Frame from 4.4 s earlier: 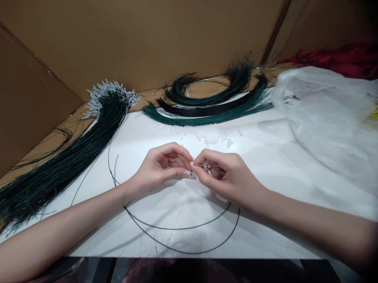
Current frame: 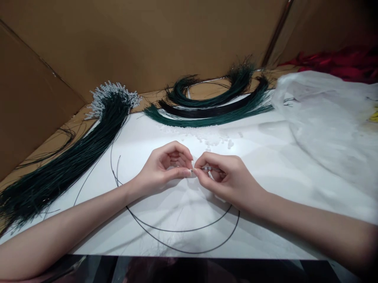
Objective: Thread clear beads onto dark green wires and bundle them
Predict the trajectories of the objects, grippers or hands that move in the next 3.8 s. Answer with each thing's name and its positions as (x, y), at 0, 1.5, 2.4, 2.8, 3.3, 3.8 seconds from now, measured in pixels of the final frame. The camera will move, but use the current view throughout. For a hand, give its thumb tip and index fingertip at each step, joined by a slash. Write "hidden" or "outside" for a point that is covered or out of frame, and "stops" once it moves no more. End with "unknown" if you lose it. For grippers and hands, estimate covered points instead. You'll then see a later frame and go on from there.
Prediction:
pair of dark green wires: (196, 252) (195, 255) (201, 247) (204, 242) (201, 237) (196, 239)
left hand: (193, 175)/(190, 161) (193, 169)/(193, 156) (211, 149)/(210, 142) (214, 146)/(210, 138) (205, 149)/(205, 141) (201, 151)/(201, 144)
right hand: (199, 173)/(201, 178) (200, 166)/(203, 171) (207, 147)/(213, 157) (207, 142)/(213, 155) (208, 148)/(207, 154) (208, 150)/(206, 158)

